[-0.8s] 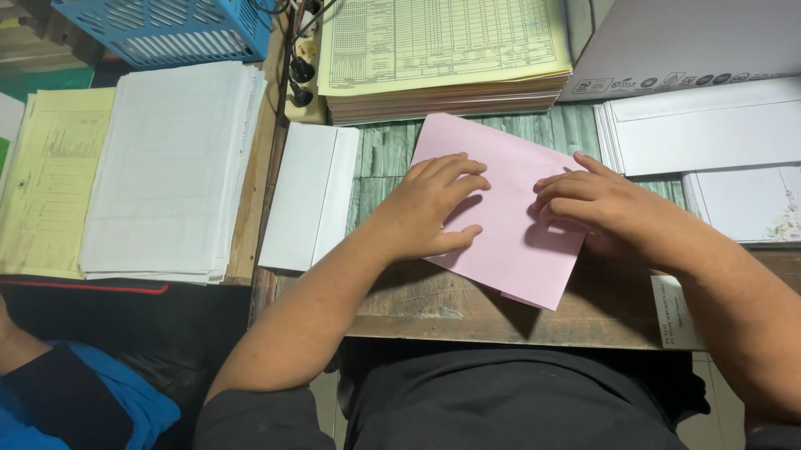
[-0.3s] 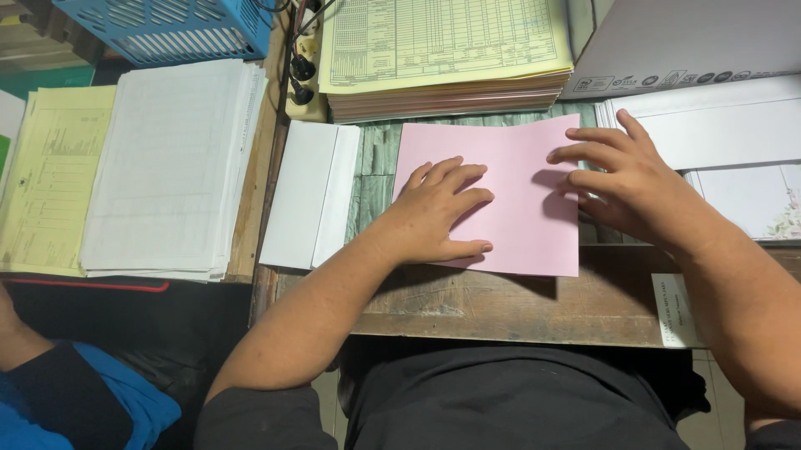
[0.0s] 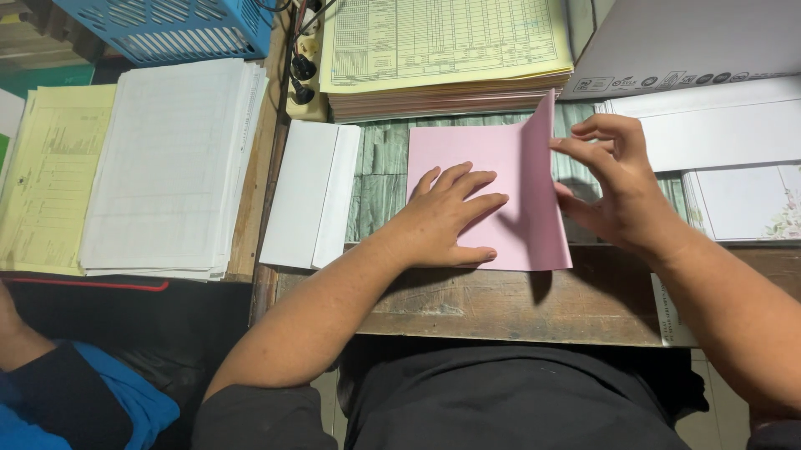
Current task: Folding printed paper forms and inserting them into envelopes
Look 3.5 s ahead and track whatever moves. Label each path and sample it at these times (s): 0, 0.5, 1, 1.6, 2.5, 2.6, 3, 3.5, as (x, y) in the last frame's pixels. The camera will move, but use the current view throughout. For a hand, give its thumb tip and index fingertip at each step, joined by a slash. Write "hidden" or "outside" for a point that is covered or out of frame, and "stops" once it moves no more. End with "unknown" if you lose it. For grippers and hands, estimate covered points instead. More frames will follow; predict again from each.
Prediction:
pink paper form: (488, 194) (481, 192) (469, 195) (466, 208) stops
left hand: (491, 257)/(505, 200) (484, 236)/(479, 174) (487, 240)/(481, 172) (481, 251)/(480, 178) (485, 253)/(484, 179) stops
right hand: (553, 193)/(554, 144) (523, 213)/(511, 189) (507, 223)/(503, 167) (514, 240)/(513, 168) (511, 248)/(508, 166) stops

